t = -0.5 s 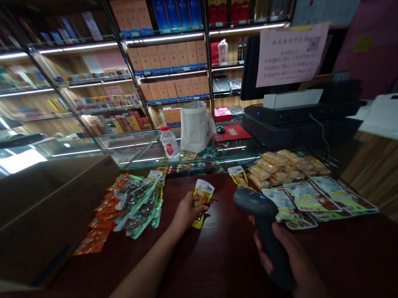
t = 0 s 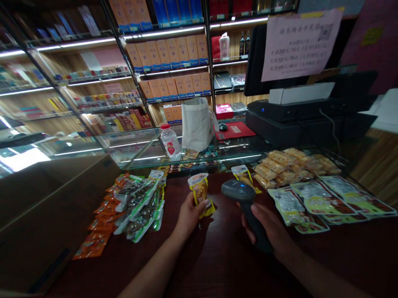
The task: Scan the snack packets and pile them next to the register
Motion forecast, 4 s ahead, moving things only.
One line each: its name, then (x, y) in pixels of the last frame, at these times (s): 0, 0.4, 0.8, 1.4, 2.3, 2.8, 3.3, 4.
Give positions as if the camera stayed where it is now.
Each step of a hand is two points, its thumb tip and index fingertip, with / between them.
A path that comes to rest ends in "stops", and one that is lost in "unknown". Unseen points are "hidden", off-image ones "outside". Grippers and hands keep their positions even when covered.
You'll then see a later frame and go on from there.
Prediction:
black handheld barcode scanner: (246, 207) (249, 206) (252, 204) (268, 192) (286, 182) (285, 185) stops
yellow snack packet: (201, 195) (209, 192) (212, 192) (217, 192) (256, 180) stops
left hand: (208, 200)/(201, 199) (211, 199)/(209, 197) (213, 199)/(211, 199) (218, 199)/(214, 198) (228, 187)/(226, 191) (171, 183)/(173, 177) (157, 183)/(156, 180) (165, 181)/(168, 178)
right hand: (250, 204)/(242, 214) (255, 205)/(248, 219) (258, 204)/(249, 214) (274, 191)/(261, 202) (294, 181)/(279, 187) (291, 182)/(277, 188) (290, 183)/(274, 190) (291, 182)/(274, 190)

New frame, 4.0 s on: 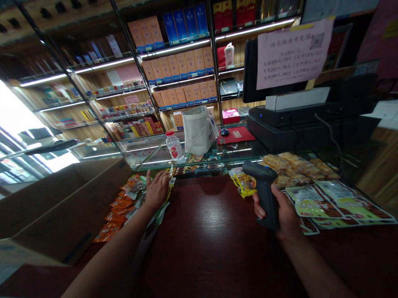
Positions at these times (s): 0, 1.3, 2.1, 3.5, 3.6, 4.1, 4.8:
black handheld barcode scanner: (264, 189) (257, 192) (243, 200) (290, 181) (289, 181) (289, 181) (282, 184)
yellow snack packet: (170, 177) (202, 199) (203, 188) (230, 179) (238, 174) (246, 177) (245, 178)
left hand: (168, 182)/(171, 179) (204, 201)/(196, 201) (204, 198)/(199, 202) (232, 185)/(224, 188) (239, 178)/(232, 182) (235, 180)/(230, 183) (170, 184)/(171, 184)
right hand: (270, 185)/(256, 191) (263, 187)/(252, 197) (247, 196)/(236, 201) (301, 180)/(276, 179) (300, 180)/(275, 178) (299, 181)/(277, 181) (292, 181)/(272, 184)

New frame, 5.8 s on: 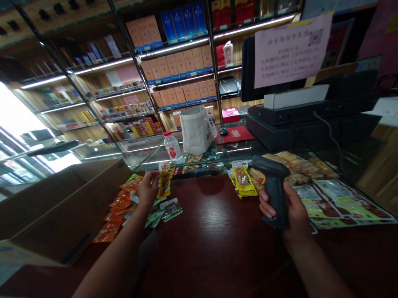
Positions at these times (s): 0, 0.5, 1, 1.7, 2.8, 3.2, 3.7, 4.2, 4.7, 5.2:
black handheld barcode scanner: (274, 185) (272, 185) (261, 190) (244, 197) (270, 186) (287, 180) (287, 179) (285, 183) (280, 185) (276, 185)
yellow snack packet: (164, 181) (205, 227) (206, 201) (200, 186) (203, 186) (238, 172) (248, 175) (241, 177) stops
left hand: (159, 176)/(161, 176) (205, 221)/(206, 209) (210, 206)/(205, 205) (204, 198)/(198, 201) (207, 196)/(201, 198) (241, 178)/(233, 180) (246, 177)/(240, 178) (224, 183)/(222, 182) (159, 184)/(159, 184) (159, 183)/(156, 180)
right hand: (281, 183)/(265, 186) (280, 183)/(265, 190) (268, 185)/(254, 192) (249, 195)/(239, 203) (278, 184)/(258, 187) (299, 177)/(276, 177) (297, 178)/(274, 177) (293, 180)/(274, 181) (287, 181)/(270, 182) (282, 182)/(266, 186)

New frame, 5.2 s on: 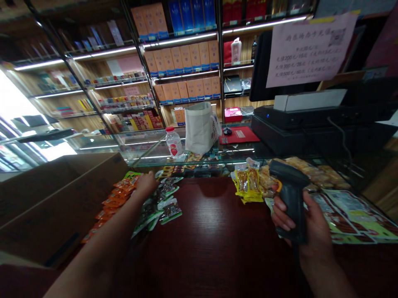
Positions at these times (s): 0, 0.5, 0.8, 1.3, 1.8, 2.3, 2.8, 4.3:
black handheld barcode scanner: (292, 195) (292, 194) (292, 194) (288, 195) (285, 196) (267, 203) (256, 210) (343, 202)
yellow snack packet: hidden (146, 177) (142, 178) (197, 227) (205, 204) (207, 197) (205, 195) (263, 180)
left hand: (158, 181)/(154, 177) (149, 174)/(145, 169) (138, 171)/(136, 168) (192, 199)/(205, 204) (208, 199)/(211, 193) (212, 204)/(211, 198) (209, 205)/(206, 196) (259, 183)/(256, 176)
right hand: (300, 192)/(281, 194) (301, 192)/(279, 191) (302, 192)/(279, 193) (298, 193)/(275, 193) (293, 193)/(272, 194) (275, 199)/(259, 210) (262, 211)/(253, 226) (358, 203)/(325, 197)

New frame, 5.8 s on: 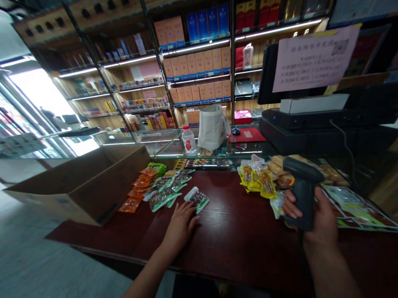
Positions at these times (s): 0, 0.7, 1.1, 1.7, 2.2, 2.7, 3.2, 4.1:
black handheld barcode scanner: (303, 187) (276, 209) (238, 193) (244, 191) (241, 192) stops
green and clear snack packet: (197, 199) (215, 189) (202, 181) (208, 179) (209, 177) (206, 172) stops
left hand: (197, 217)/(198, 210) (215, 194)/(211, 184) (210, 189)/(208, 182) (207, 182)/(208, 181) (204, 182)/(199, 186) stops
right hand: (313, 187)/(289, 185) (284, 205)/(264, 205) (238, 191)/(233, 194) (243, 189)/(238, 191) (246, 188)/(238, 194) (246, 189)/(237, 195) (244, 191)/(236, 202) (245, 190)/(237, 198)

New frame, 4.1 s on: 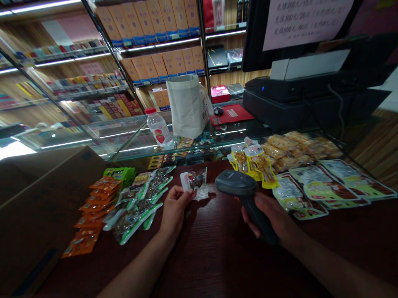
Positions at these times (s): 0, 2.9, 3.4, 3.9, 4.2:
green and clear snack packet: (195, 183) outside stops
left hand: (194, 190)/(185, 194) (138, 202)/(130, 199) (124, 203)/(125, 202) unknown

